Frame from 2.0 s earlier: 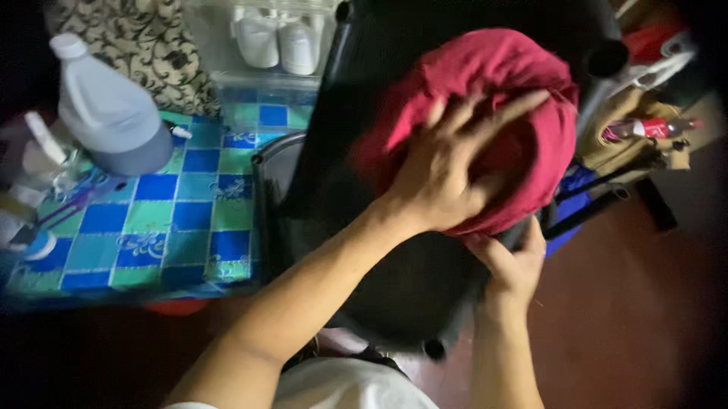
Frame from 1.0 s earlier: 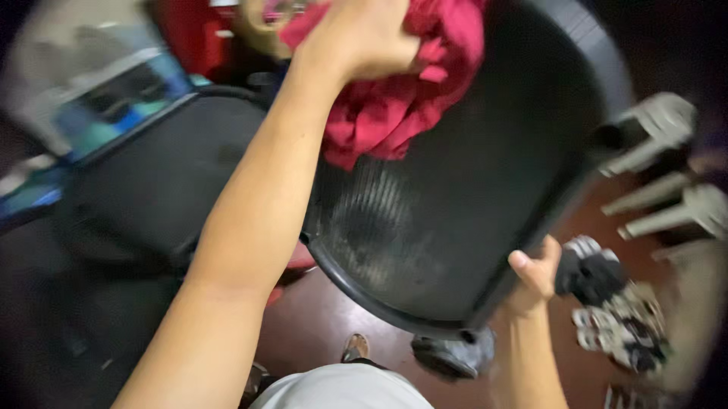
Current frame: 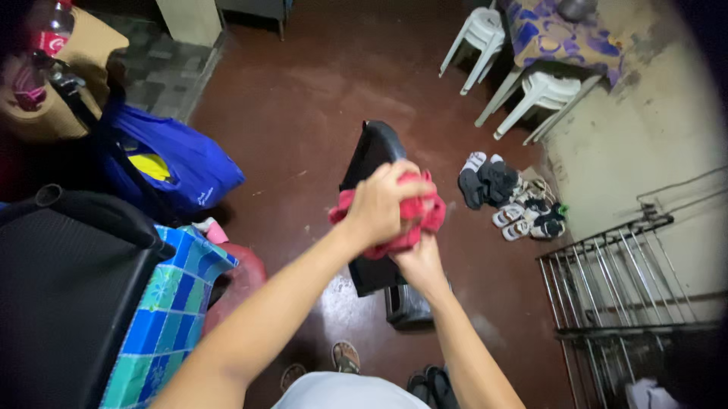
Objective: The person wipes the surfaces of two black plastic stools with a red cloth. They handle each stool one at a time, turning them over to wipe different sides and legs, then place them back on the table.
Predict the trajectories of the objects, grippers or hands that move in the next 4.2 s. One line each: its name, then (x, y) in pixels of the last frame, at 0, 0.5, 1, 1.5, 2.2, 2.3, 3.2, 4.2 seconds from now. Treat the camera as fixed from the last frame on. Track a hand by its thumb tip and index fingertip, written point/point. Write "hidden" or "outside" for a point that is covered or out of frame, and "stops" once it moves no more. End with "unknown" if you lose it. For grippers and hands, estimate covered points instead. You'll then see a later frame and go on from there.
red cloth: (398, 214) (383, 193) (314, 197) (371, 208) (367, 231) (337, 219) (348, 176) (303, 152)
black plastic rack tray: (373, 204) (334, 211) (401, 187) (364, 194) (380, 176) (393, 166) (385, 175) (371, 223)
left hand: (417, 207)/(420, 194) (391, 192)/(375, 169) (325, 167)/(323, 153) (390, 225)/(387, 198) (369, 266)/(371, 222) (346, 236)/(353, 214) (350, 195)/(358, 157) (319, 145)/(313, 122)
right hand: (392, 247)/(395, 221) (392, 250)/(401, 228) (451, 273)/(459, 235) (428, 216)/(426, 205) (450, 198)/(440, 195) (470, 189)/(459, 182) (410, 182)/(417, 161) (425, 248)/(435, 241)

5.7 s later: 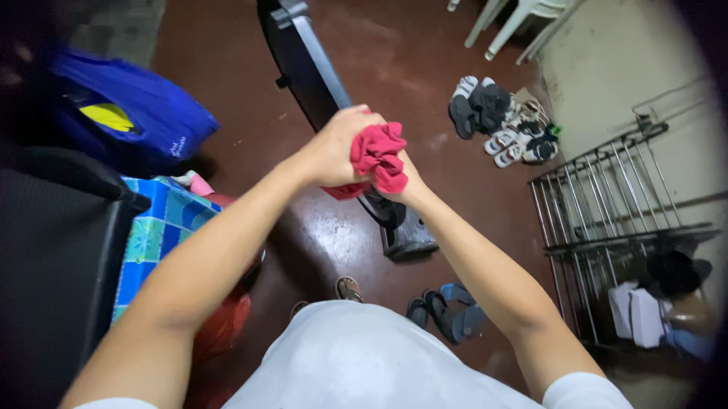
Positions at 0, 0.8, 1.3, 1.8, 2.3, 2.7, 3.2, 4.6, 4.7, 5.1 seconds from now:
red cloth: (375, 159) (406, 199) (248, 57) (286, 63) (330, 115) (372, 154) (204, 47) (247, 111) (273, 111) (390, 98)
black plastic rack tray: (322, 102) (298, 108) (340, 174) (321, 165) (329, 189) (309, 143) (342, 151) (307, 152) (315, 160) (414, 155)
left hand: (382, 179)/(390, 141) (433, 237)/(437, 232) (221, 52)/(215, 7) (280, 83)/(285, 47) (337, 137)/(348, 91) (373, 172)/(376, 140) (192, 40)/(203, 17) (258, 93)/(260, 74) (291, 96)/(296, 82) (401, 99)/(406, 69)
right hand: (368, 167)/(365, 147) (375, 202)/(369, 178) (382, 224)/(373, 198) (379, 226)/(375, 206) (364, 199)/(365, 179) (355, 162)/(361, 141) (375, 173)/(384, 165) (415, 213)/(414, 165) (395, 205)/(398, 163) (424, 182)/(426, 153)

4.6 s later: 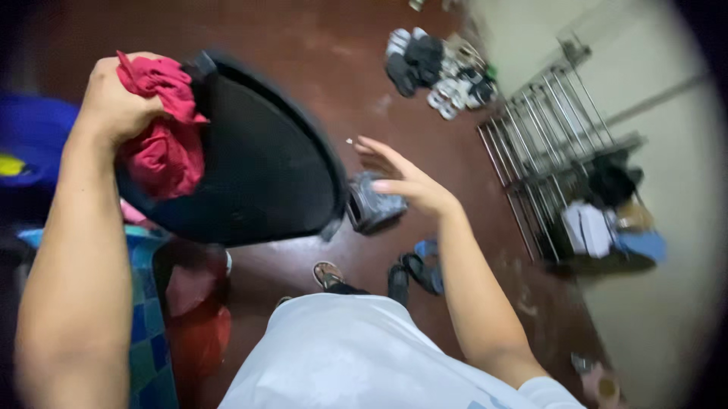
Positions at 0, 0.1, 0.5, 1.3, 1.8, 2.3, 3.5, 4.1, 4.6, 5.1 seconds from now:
red cloth: (163, 123) (192, 117) (312, 83) (357, 149) (217, 102) (296, 168) (306, 124) (281, 157) (263, 180) (331, 119)
black plastic rack tray: (245, 153) (254, 161) (354, 137) (335, 94) (327, 156) (304, 191) (303, 149) (323, 126) (291, 117) (340, 109)
left hand: (170, 101)/(166, 78) (209, 97)/(210, 80) (323, 82)/(322, 47) (367, 173)/(365, 145) (214, 96)/(197, 70) (312, 161)/(324, 110) (301, 134)/(283, 114) (276, 122)/(284, 130) (270, 153)/(272, 154) (337, 158)/(329, 135)
right hand: (369, 196)/(358, 146) (347, 193)/(341, 147) (371, 163)/(367, 132) (388, 139)/(387, 111) (406, 183)/(397, 157) (390, 194)/(380, 171) (377, 195)/(377, 181) (355, 191)/(351, 177) (386, 167)/(380, 166) (387, 158)/(388, 139)

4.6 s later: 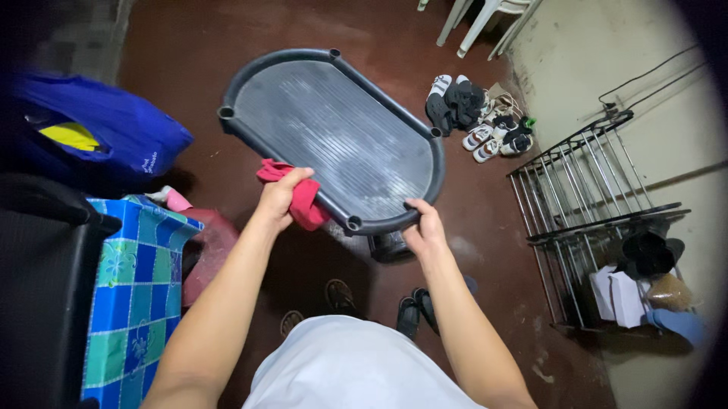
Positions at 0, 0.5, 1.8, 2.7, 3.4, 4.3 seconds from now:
red cloth: (296, 193) (372, 148) (292, 129) (346, 139) (290, 118) (306, 125)
black plastic rack tray: (332, 139) (379, 139) (349, 179) (432, 158) (393, 143) (316, 179)
left hand: (308, 169)/(308, 170) (372, 185)/(367, 162) (313, 107)/(310, 97) (356, 127)/(357, 120) (299, 102)/(267, 65) (308, 118)/(328, 87)
right hand: (413, 199)/(408, 196) (417, 191)/(420, 173) (403, 240)/(402, 212) (472, 229)/(486, 208) (465, 238)/(462, 208) (369, 190)/(362, 161)

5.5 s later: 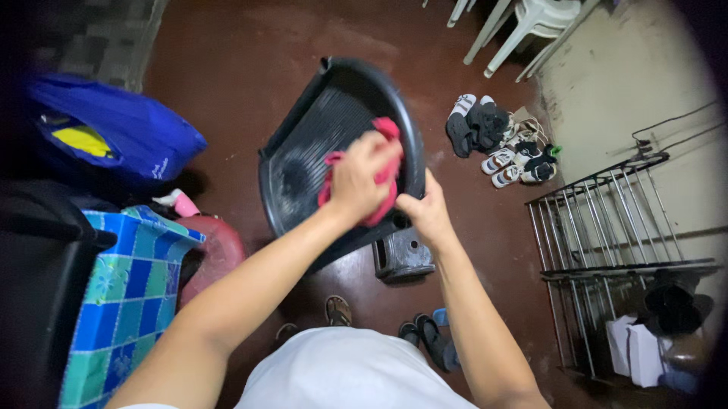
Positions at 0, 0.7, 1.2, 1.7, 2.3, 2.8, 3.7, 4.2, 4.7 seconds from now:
red cloth: (366, 173) (378, 169) (324, 133) (234, 198) (228, 181) (236, 161) (380, 153) (341, 164) (324, 158)
black plastic rack tray: (336, 162) (348, 156) (328, 167) (375, 102) (342, 152) (372, 118) (351, 155) (360, 201) (361, 208)
left hand: (386, 176)/(395, 152) (388, 197)/(410, 177) (328, 147)/(319, 124) (226, 165)/(208, 157) (224, 152)/(201, 133) (242, 146)/(229, 121) (396, 207)/(416, 180) (364, 145)/(370, 122) (343, 138)/(327, 126)
right hand: (397, 202)/(398, 172) (373, 190)/(383, 167) (397, 202)/(398, 178) (449, 175)/(454, 146) (469, 139)/(460, 128) (433, 137)/(430, 127) (417, 185)/(419, 149) (422, 219)/(409, 174) (424, 220)/(418, 176)

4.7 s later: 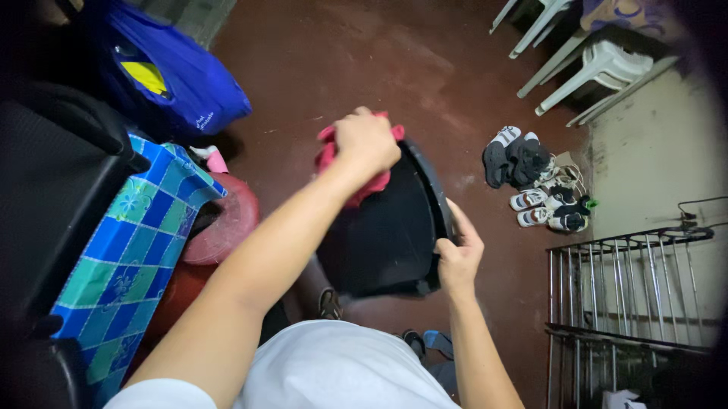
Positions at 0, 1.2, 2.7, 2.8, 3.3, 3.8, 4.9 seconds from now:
red cloth: (356, 159) (247, 280) outside stops
black plastic rack tray: (381, 216) (393, 127) outside outside outside outside outside
left hand: (380, 144)/(368, 129) (224, 259)/(217, 251) outside outside outside outside outside
right hand: (440, 244)/(445, 199) (472, 189)/(473, 132) outside outside (217, 106)/(168, 110) (160, 118)/(146, 139) (175, 59)/(156, 107)

